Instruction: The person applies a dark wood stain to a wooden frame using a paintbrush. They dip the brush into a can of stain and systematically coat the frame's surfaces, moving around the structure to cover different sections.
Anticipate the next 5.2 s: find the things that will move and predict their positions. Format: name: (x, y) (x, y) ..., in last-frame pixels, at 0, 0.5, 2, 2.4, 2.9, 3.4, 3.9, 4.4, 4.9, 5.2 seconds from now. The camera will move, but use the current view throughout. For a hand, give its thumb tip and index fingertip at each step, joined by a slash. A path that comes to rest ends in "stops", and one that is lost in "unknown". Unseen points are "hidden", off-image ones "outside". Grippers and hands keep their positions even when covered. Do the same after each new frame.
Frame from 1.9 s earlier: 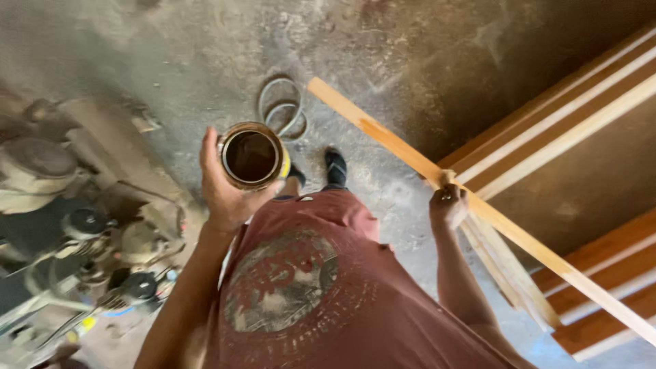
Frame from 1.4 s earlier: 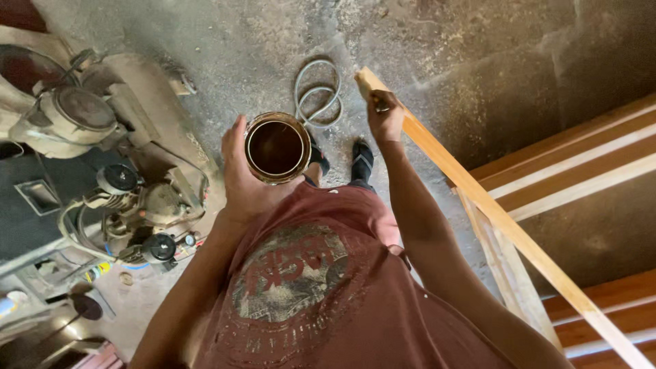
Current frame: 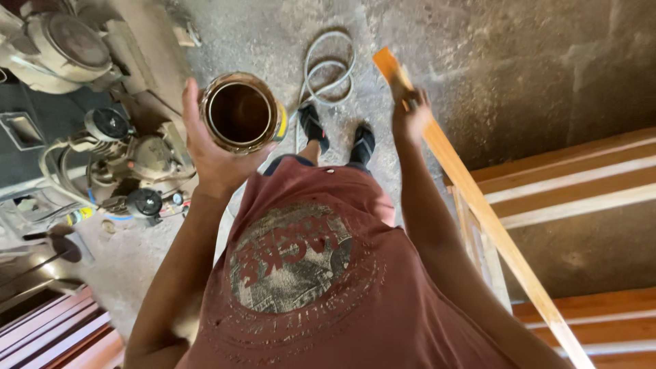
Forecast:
open can of wood stain: (243, 114) (249, 120) (282, 91) (291, 103) (272, 100) (247, 168) (258, 222) (263, 287) (315, 348) (366, 357)
paintbrush with dark handle tip: (405, 89) (390, 87) (448, 184) (405, 101) (451, 162) (379, 89) (450, 193) (466, 342) (459, 318) (485, 265)
left hand: (272, 143)/(185, 89) (281, 148)/(191, 91) (299, 130)/(231, 52) (309, 139)/(248, 59) (294, 139)/(226, 66) (279, 182)/(199, 144) (283, 239)/(216, 209) (279, 306)/(231, 271) (327, 360)/(290, 336) (377, 357)/(354, 352)
right hand: (402, 97)/(404, 96) (394, 94)/(396, 95) (443, 187)/(446, 178) (403, 116)/(406, 110) (447, 167)/(449, 164) (388, 85)/(383, 90) (428, 201)/(431, 201) (464, 340)/(464, 342) (451, 321)/(454, 314) (459, 282)/(465, 276)

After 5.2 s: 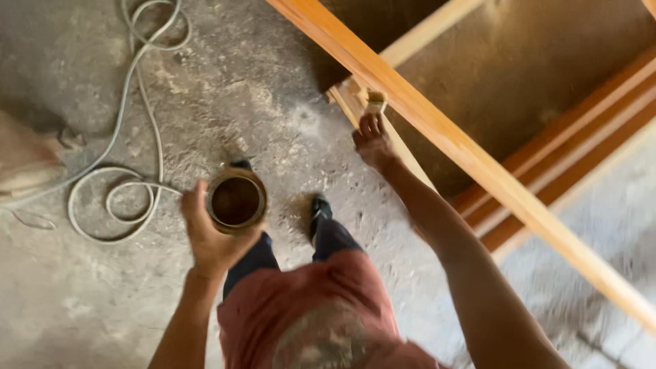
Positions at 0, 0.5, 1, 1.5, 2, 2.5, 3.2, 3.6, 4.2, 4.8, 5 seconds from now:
open can of wood stain: (236, 201) (263, 191) (209, 175) (183, 156) (251, 153) (395, 175) (448, 235) (419, 304) outside outside outside
paintbrush with dark handle tip: (374, 108) (402, 107) (418, 128) (307, 36) (488, 199) (528, 238) (520, 277) (524, 316) (473, 281) (409, 238) (369, 272)
left hand: (264, 210)/(201, 179) (287, 205)/(238, 181) (234, 188)/(176, 165) (212, 171)/(155, 143) (261, 180)/(238, 129) (408, 202)/(393, 140) (457, 267)/(461, 211) (439, 332)/(413, 283) outside outside outside
right hand: (360, 143)/(363, 133) (378, 134)/(384, 129) (396, 149)/(401, 145) (303, 69)/(310, 61) (460, 211)/(464, 208) (529, 246)/(526, 241) (530, 284)/(525, 281) (535, 317)/(532, 314) (505, 243)/(506, 247) (397, 240)/(407, 235) (355, 272)/(364, 263)

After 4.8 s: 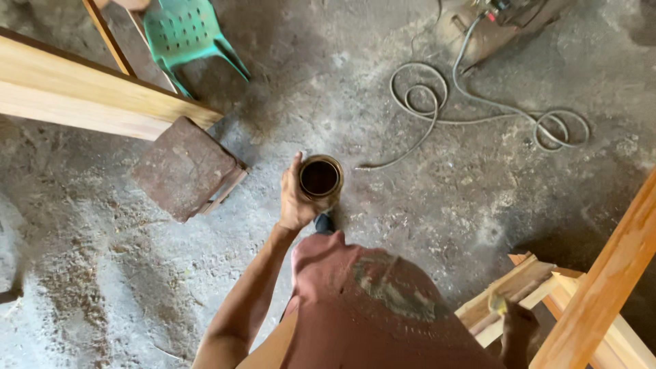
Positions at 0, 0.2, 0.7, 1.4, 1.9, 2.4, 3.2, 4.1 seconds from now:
open can of wood stain: (320, 178) (281, 153) (223, 81) outside outside outside outside outside
paintbrush with dark handle tip: (503, 309) (468, 272) (439, 211) outside outside outside outside outside
left hand: (336, 197)/(296, 156) (298, 170)/(253, 131) (240, 86)/(186, 63) outside outside outside outside outside
right hand: (502, 297)/(504, 307) (473, 258)/(474, 267) (433, 187)/(437, 196) outside outside outside outside outside

